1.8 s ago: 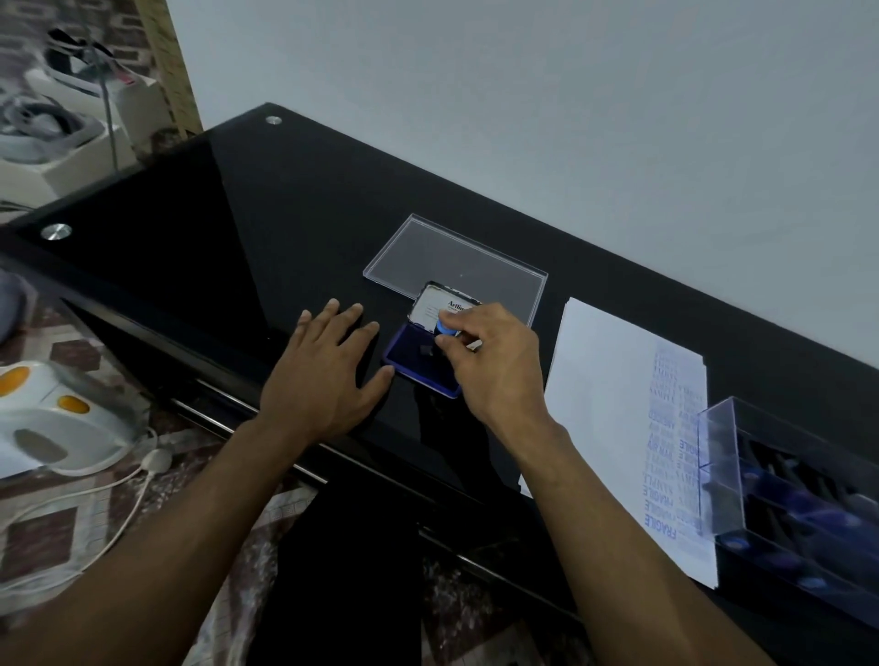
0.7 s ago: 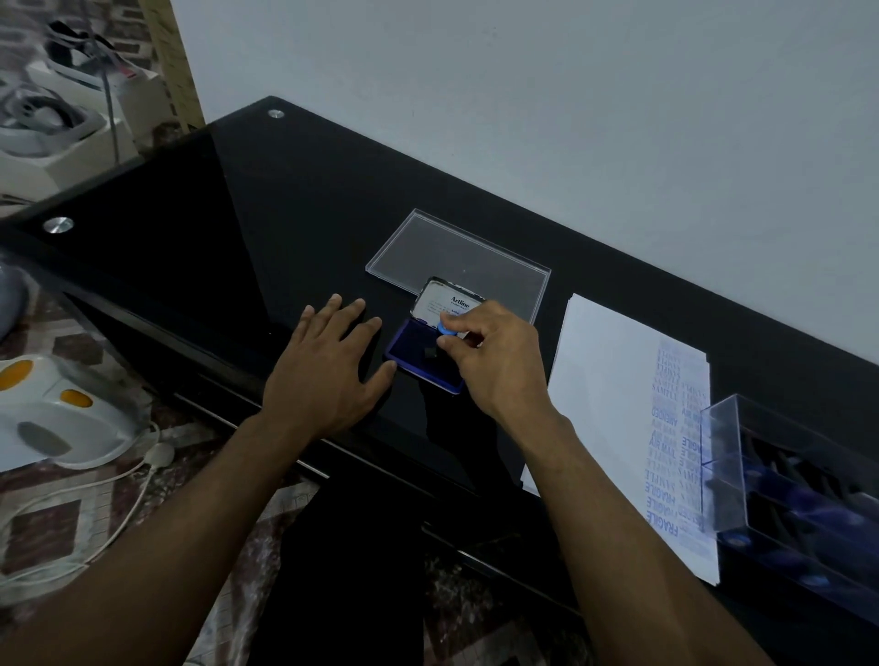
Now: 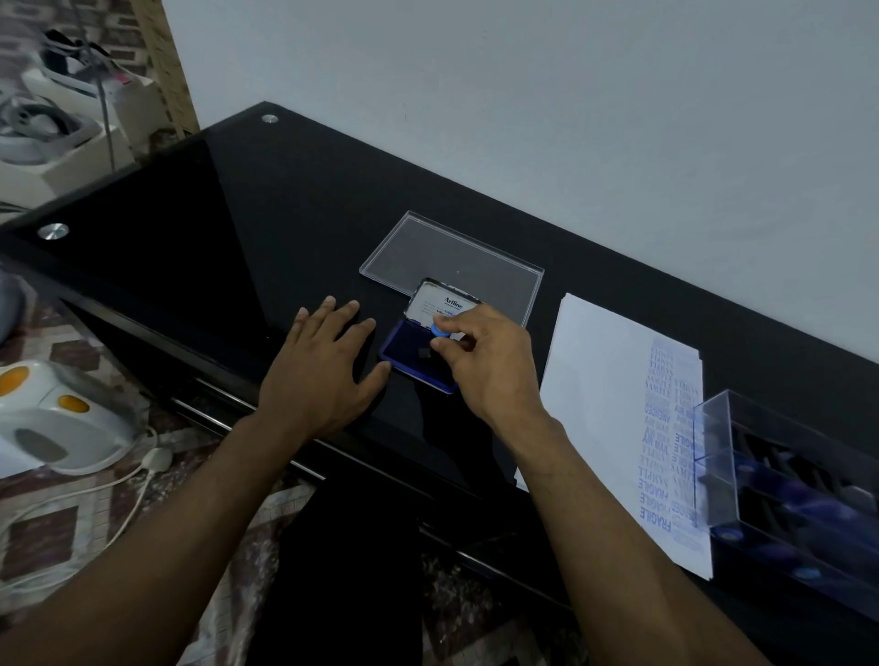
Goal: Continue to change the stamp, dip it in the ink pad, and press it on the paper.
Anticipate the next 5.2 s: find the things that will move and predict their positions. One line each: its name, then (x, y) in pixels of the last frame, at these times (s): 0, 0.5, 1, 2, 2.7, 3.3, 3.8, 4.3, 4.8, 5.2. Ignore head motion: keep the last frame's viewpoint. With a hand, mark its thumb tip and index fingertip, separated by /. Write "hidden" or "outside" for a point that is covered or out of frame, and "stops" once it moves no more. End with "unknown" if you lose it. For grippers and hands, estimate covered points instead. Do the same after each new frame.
black rubber stamp with blue cap: (435, 341) (513, 368) (639, 446) (647, 495) (640, 495) stops
left hand: (387, 362)/(367, 318) (463, 383)/(445, 328) (580, 436)/(567, 374) (596, 467)/(578, 409) (597, 467)/(575, 410) (590, 462)/(574, 411) stops
right hand: (437, 338)/(440, 314) (519, 366)/(524, 341) (646, 444)/(654, 420) (655, 494)/(662, 470) (650, 492)/(649, 479) stops

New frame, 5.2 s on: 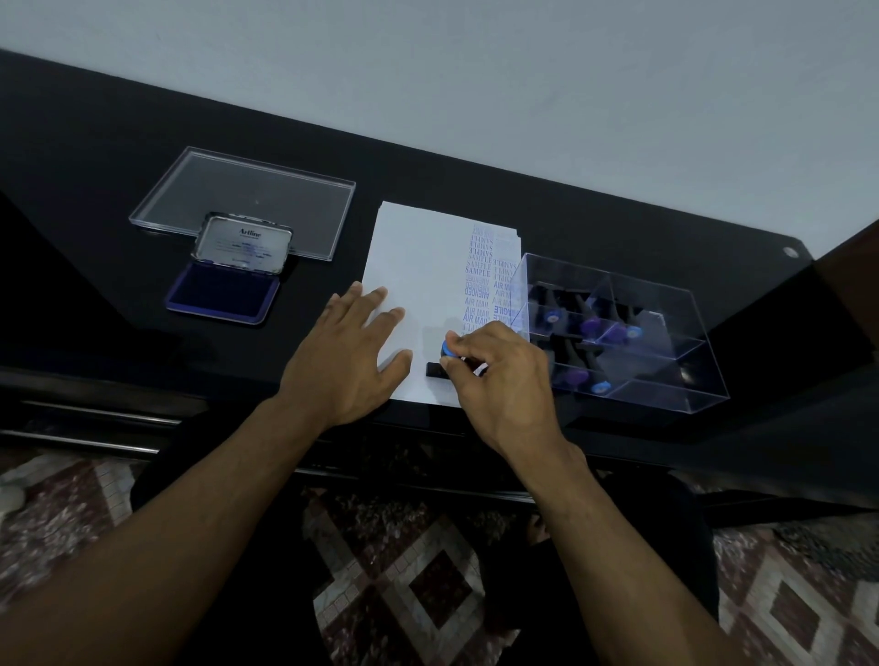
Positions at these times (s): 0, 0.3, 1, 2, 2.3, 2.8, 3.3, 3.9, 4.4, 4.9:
black rubber stamp with blue cap: (445, 361) (463, 349) (501, 338) (629, 329) (680, 341) (675, 367) (666, 371) (684, 396) stops
black rubber stamp with blue cap: (628, 320) (628, 320) (628, 320) (628, 320) (628, 320) (628, 320) (628, 320) (626, 317) (625, 315) (645, 311)
left hand: (405, 351)/(395, 309) (405, 350)/(396, 309) (406, 351)/(395, 309) (536, 339)/(526, 294) (599, 345)/(585, 305) (639, 353)/(629, 317) (636, 355)/(627, 318) (618, 309)/(602, 274) (613, 310)/(595, 279) (614, 311)/(595, 279)
right hand: (451, 354)/(449, 341) (473, 344)/(477, 325) (523, 334)/(531, 320) (652, 337)/(658, 321) (703, 349)/(704, 342) (710, 372)/(701, 366) (699, 371)/(699, 370) (658, 323)/(648, 315) (654, 316)/(632, 329) (674, 306)/(671, 290)

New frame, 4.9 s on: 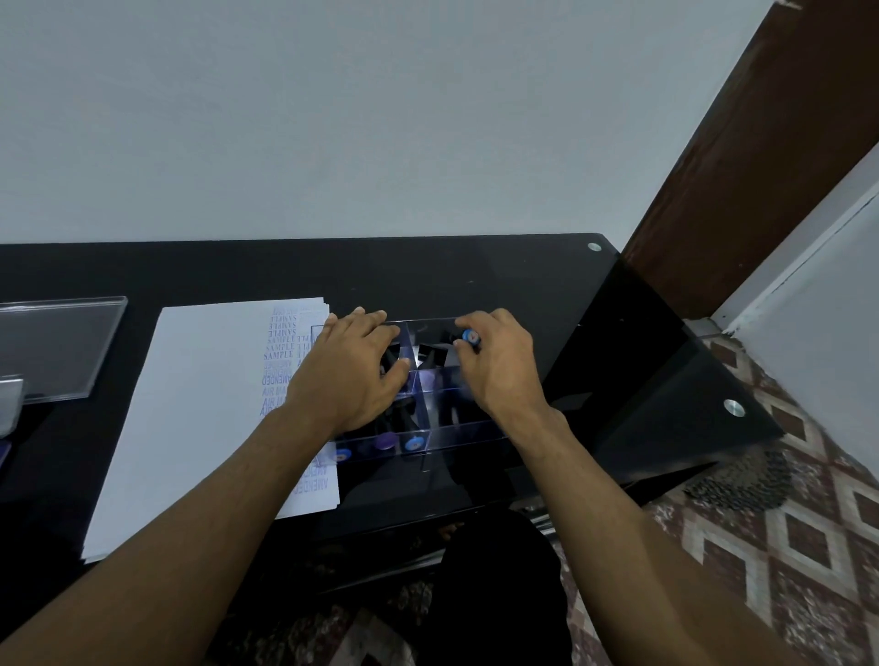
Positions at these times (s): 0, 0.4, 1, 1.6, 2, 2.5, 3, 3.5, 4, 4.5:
black rubber stamp with blue cap: (455, 346) (450, 348) (242, 369) outside outside outside outside stops
left hand: (404, 363)/(391, 331) (399, 359)/(387, 328) (163, 424)/(150, 376) outside outside outside outside stops
right hand: (463, 339)/(458, 323) (456, 345)/(451, 326) (231, 380)/(223, 357) outside outside outside outside outside outside outside

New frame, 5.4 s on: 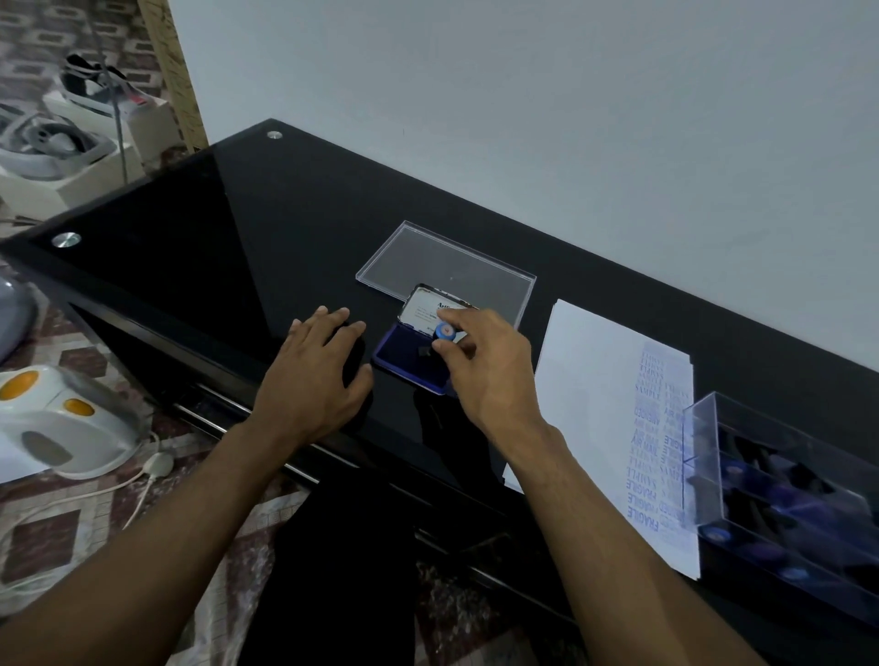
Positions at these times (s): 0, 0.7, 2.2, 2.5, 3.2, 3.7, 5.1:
black rubber stamp with blue cap: (438, 339) (635, 460) (637, 481) (634, 479) (631, 481) (632, 479) (660, 479)
left hand: (367, 365)/(358, 325) (571, 448)/(561, 393) (592, 465)/(575, 414) (590, 463)/(574, 414) stops
right hand: (440, 337)/(441, 312) (640, 456)/(643, 433) (638, 470)/(645, 447) (634, 469)/(641, 446) (632, 473)/(638, 458) (633, 472)/(639, 456) (668, 473)/(677, 459)

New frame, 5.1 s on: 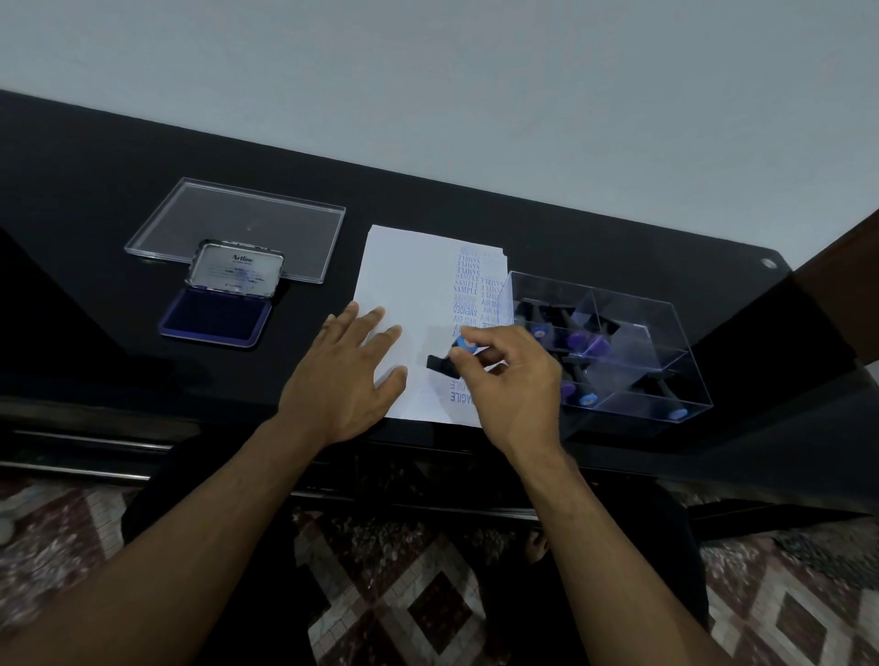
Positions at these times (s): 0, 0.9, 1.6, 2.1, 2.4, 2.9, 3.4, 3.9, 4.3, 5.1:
black rubber stamp with blue cap: (455, 356) (485, 341) (436, 323) (267, 292) (197, 285) (191, 294) (192, 295) (195, 295) (195, 296) (362, 304)
left hand: (401, 365)/(393, 325) (400, 365)/(394, 325) (357, 343)/(346, 298) (198, 338)/(178, 297) (147, 338)/(126, 299) (147, 335)/(136, 302) (149, 333)/(136, 301) (151, 334)/(137, 300) (151, 333)/(137, 300) (314, 327)/(294, 277)
right hand: (460, 349)/(464, 333) (505, 336)/(510, 322) (458, 313)/(462, 297) (277, 280)/(276, 258) (199, 273)/(198, 254) (187, 284)/(192, 265) (187, 283)/(192, 265) (189, 286)/(192, 266) (191, 287)/(192, 265) (366, 294)/(366, 277)

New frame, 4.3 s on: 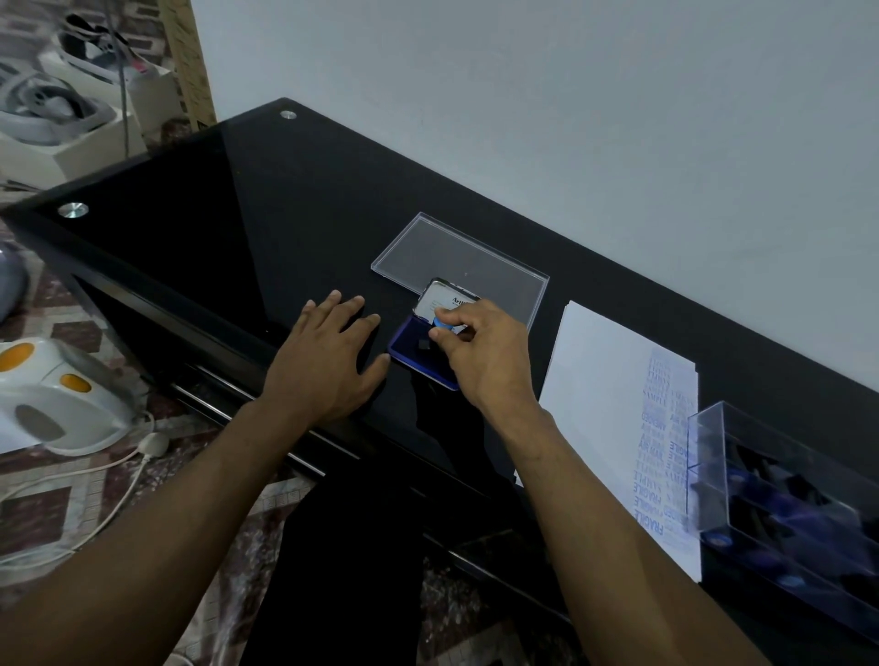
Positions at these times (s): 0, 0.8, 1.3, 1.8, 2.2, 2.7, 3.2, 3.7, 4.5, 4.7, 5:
black rubber stamp with blue cap: (435, 335) (596, 401) (672, 462) (650, 470) (643, 471) (641, 473) (639, 472) (640, 472) (649, 474) (698, 468) (706, 469)
left hand: (388, 354)/(373, 315) (533, 401)/(521, 345) (602, 449)/(593, 395) (592, 454)/(577, 405) stops
right hand: (437, 327)/(442, 308) (604, 393)/(609, 377) (681, 454)/(688, 437) (655, 462)/(664, 446) (647, 464)/(654, 450) (646, 465)/(652, 453) (644, 465)/(650, 452) (645, 463)/(651, 452) (656, 465)/(662, 452) (720, 465)/(733, 451) (735, 470)/(743, 456)

